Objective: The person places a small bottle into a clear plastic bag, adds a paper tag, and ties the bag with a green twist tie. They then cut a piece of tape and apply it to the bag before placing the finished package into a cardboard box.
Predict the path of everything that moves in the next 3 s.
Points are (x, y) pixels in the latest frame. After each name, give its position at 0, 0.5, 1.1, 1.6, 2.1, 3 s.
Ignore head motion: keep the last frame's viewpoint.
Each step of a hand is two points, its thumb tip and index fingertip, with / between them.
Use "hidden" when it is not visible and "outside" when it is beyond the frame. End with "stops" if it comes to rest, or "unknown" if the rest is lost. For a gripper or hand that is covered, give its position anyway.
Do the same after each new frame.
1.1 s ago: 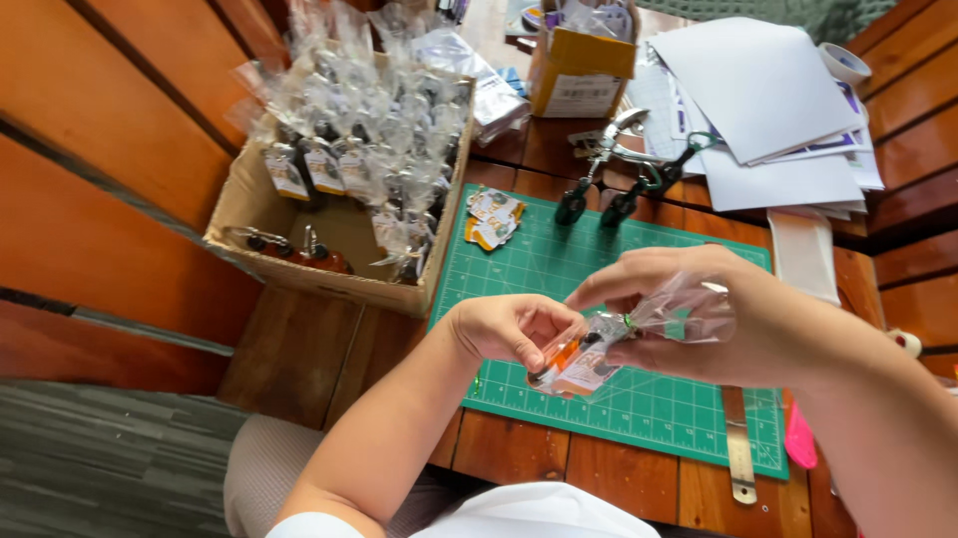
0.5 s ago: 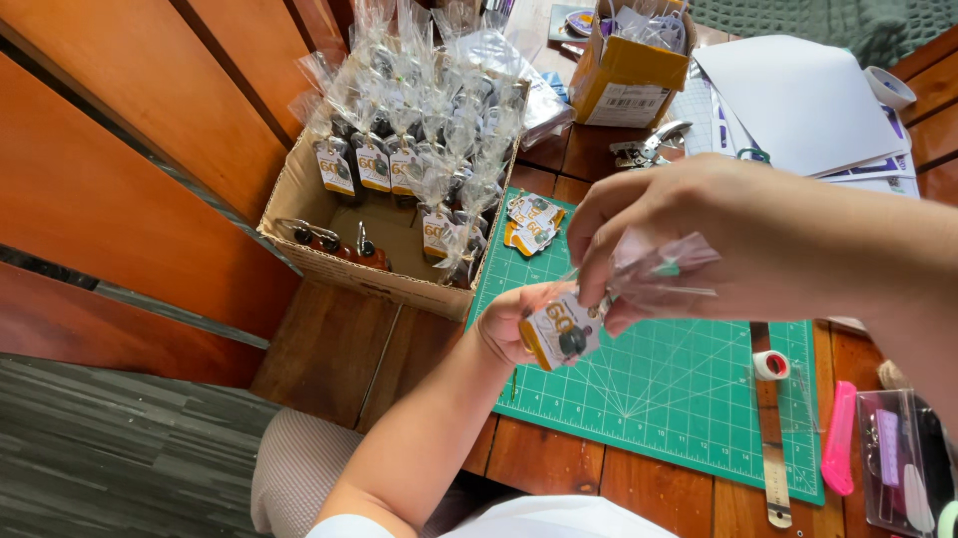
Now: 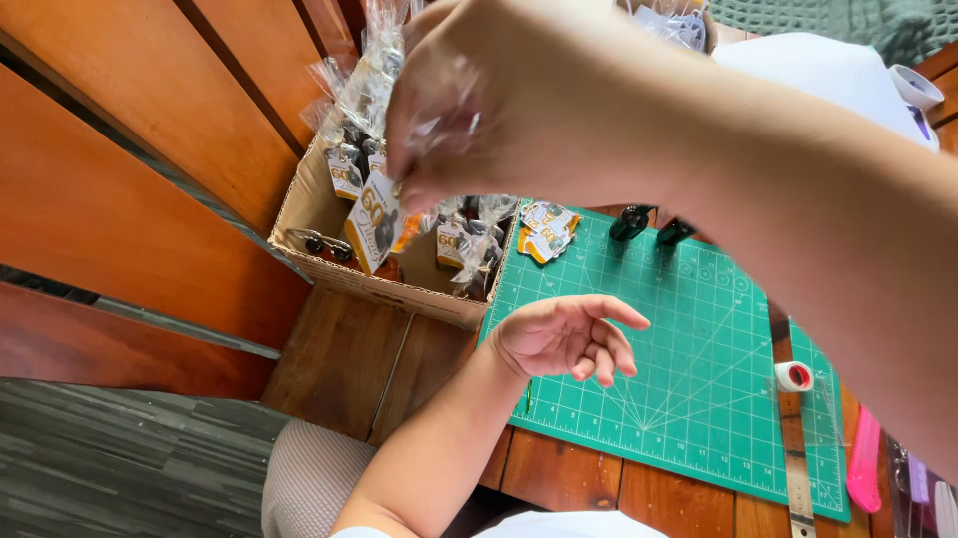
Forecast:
small orange bottle in a clear bag with tag and green twist tie: (395, 214) (422, 249) (428, 264) (428, 263) (434, 263) hidden
left hand: (580, 304)/(641, 328) (577, 314)/(646, 336) (579, 310)/(645, 332) (580, 313)/(647, 335) (582, 315)/(647, 335) (571, 326)/(611, 342)
right hand: (400, 206)/(393, 180) (411, 239)/(406, 219) (422, 260)/(440, 232) (431, 232)/(451, 219) (437, 270)/(437, 224) (420, 266)/(433, 277)

